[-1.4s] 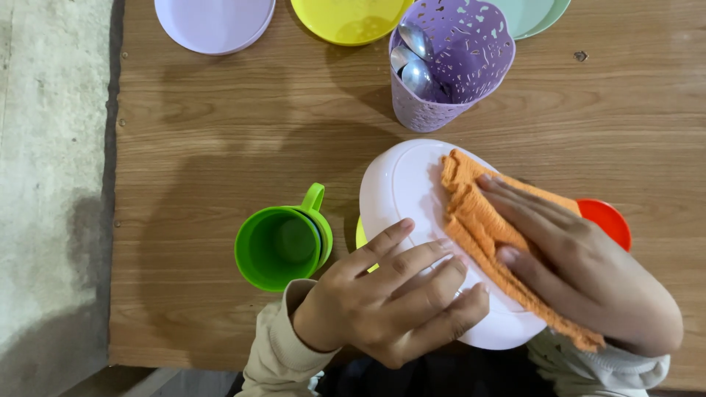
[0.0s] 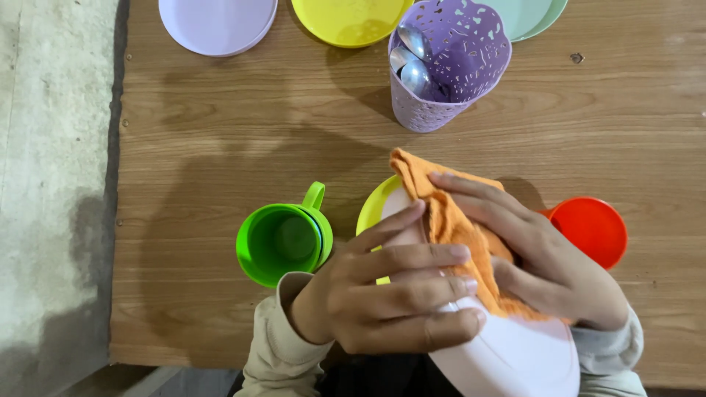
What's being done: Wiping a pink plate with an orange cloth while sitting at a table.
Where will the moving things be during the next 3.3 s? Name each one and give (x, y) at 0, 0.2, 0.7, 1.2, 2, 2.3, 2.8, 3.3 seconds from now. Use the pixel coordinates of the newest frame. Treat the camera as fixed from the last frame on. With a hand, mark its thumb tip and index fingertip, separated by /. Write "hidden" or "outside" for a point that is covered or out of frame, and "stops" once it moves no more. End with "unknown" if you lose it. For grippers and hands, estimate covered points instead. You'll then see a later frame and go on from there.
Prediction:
pink plate: (485, 303) (480, 304) (402, 219) (384, 184) (420, 208) (425, 209) (424, 205) (439, 210)
orange cloth: (469, 234) (458, 231) (527, 233) (466, 280) (466, 280) (466, 280) (466, 280) hidden
left hand: (465, 319)/(479, 313) (454, 301)/(464, 295) (326, 254)/(313, 210) (283, 199)/(285, 179) (329, 209)/(331, 176) (332, 213)/(336, 176) (319, 199)/(319, 171) (298, 255)/(311, 175)
right hand: (481, 265)/(441, 201) (469, 238)/(443, 188) (516, 209)/(513, 168) (540, 299)/(527, 289) (549, 298)/(528, 285) (532, 290)/(522, 284) (484, 316)/(465, 276) (550, 334)/(521, 290)

